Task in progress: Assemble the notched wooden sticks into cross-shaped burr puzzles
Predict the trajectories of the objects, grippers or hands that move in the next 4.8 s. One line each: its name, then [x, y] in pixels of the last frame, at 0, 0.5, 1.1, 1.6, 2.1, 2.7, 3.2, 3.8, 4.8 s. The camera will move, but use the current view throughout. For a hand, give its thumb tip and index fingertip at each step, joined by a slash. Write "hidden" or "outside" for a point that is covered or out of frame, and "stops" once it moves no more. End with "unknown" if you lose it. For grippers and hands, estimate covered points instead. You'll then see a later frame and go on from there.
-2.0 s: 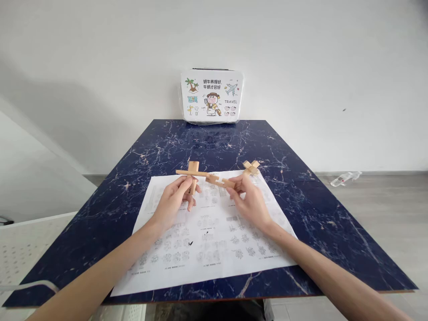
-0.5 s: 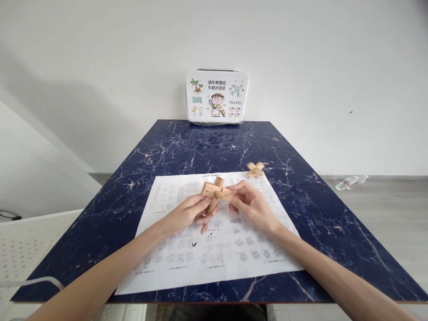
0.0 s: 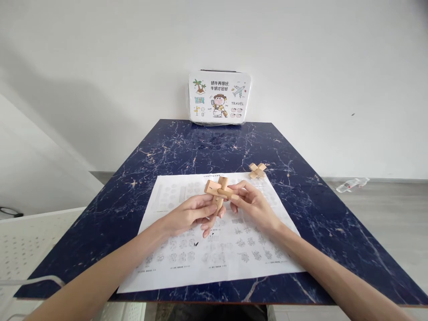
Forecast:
cross puzzle of flat notched wooden sticks: [220, 191] [220, 193] [221, 198] [220, 191] [216, 193] [214, 195] [243, 175] stops
left hand: [220, 208]/[228, 212] [217, 204]/[227, 205] [218, 211]/[224, 218] [216, 203]/[228, 200] [211, 189]/[218, 193] [211, 189]/[212, 192] [208, 189]/[210, 187] [208, 189]/[211, 193] [173, 168]/[175, 169]
right hand: [229, 196]/[230, 193] [230, 199]/[233, 198] [232, 205]/[236, 205] [230, 200]/[232, 199] [224, 203]/[221, 208] [220, 207]/[219, 213] [242, 181]/[235, 182] [228, 194]/[229, 200] [239, 189]/[245, 196]

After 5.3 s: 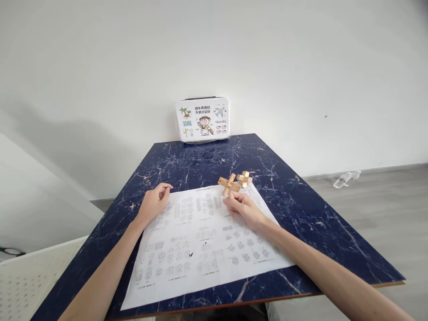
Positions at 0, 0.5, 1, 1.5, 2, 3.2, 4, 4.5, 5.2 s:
chunky pale wooden burr puzzle: [245, 179] [245, 179] [245, 179] [244, 179] [245, 171] [207, 212] stops
left hand: [170, 190]/[172, 190] [171, 190]/[173, 190] [171, 190]/[173, 190] [171, 190]/[173, 191] [170, 190]/[173, 191] [212, 226]/[210, 200] [211, 219]/[214, 200] [213, 219]/[213, 197] [212, 219]/[211, 199]
right hand: [222, 200]/[238, 206] [233, 194]/[253, 196] [252, 174]/[266, 183] [245, 176]/[252, 178] [252, 170]/[252, 175] [214, 209]/[214, 213] [214, 210]/[211, 206] [214, 209]/[212, 204] [214, 213]/[209, 209]

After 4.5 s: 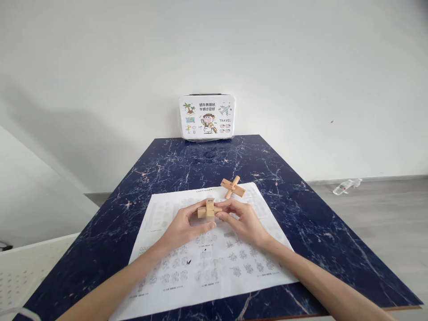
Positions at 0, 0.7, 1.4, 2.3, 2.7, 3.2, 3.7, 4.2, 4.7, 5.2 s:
left hand: [215, 224]/[216, 199] [213, 223]/[213, 202] [214, 228]/[214, 203] [213, 228]/[214, 206] [215, 231]/[213, 208] [213, 229]/[214, 203] [214, 229]/[213, 206] [214, 229]/[213, 206] [216, 230]/[214, 208] [214, 226]/[214, 215]
right hand: [217, 213]/[214, 207] [216, 217]/[211, 213] [217, 219]/[215, 218] [216, 218]/[214, 215] [217, 216]/[216, 214] [215, 222]/[219, 223] [215, 222]/[225, 227] [216, 223]/[224, 226] [218, 222]/[227, 227] [215, 224]/[222, 226]

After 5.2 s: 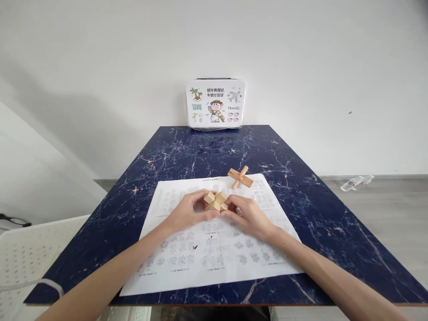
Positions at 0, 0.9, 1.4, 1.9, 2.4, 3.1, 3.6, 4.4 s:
left hand: [220, 213]/[220, 203] [220, 207]/[219, 202] [220, 210]/[219, 202] [219, 214]/[217, 192] [223, 219]/[220, 197] [222, 220]/[219, 199] stops
right hand: [220, 211]/[228, 214] [219, 212]/[228, 217] [220, 212]/[227, 216] [225, 207]/[223, 195] [223, 204]/[221, 205] [223, 206]/[221, 205] [223, 207]/[222, 205] [223, 210]/[223, 211]

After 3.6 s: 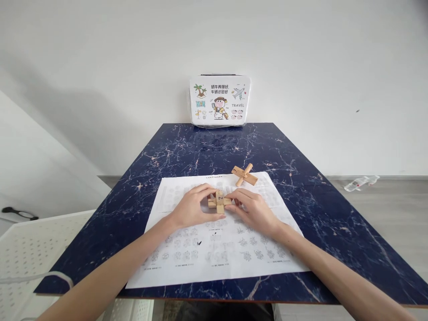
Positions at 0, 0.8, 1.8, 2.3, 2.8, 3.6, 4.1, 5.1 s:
right hand: [227, 204]/[225, 201] [227, 206]/[227, 208] [226, 207]/[228, 209] [228, 205]/[225, 205] [229, 207]/[229, 209] [228, 207]/[233, 213] stops

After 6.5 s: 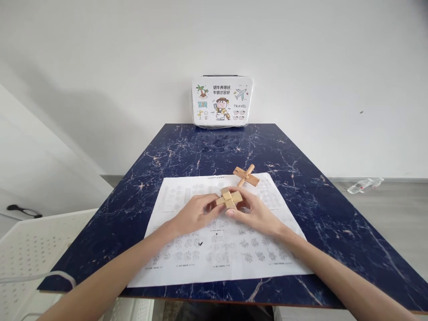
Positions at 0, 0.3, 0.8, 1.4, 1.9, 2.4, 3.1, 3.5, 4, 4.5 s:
chunky pale wooden burr puzzle: [229, 199] [231, 198] [230, 200] [228, 209] [227, 207] [225, 204] [222, 199] stops
left hand: [226, 205]/[219, 214] [228, 204]/[220, 214] [226, 206]/[219, 218] [234, 226]/[233, 197] [232, 222]/[230, 194] [231, 218]/[228, 191] stops
right hand: [226, 211]/[223, 192] [227, 209]/[225, 192] [228, 210]/[223, 199] [229, 213]/[218, 203] [228, 210]/[219, 204] [227, 213]/[219, 200] [230, 203]/[226, 192] [230, 207]/[222, 187] stops

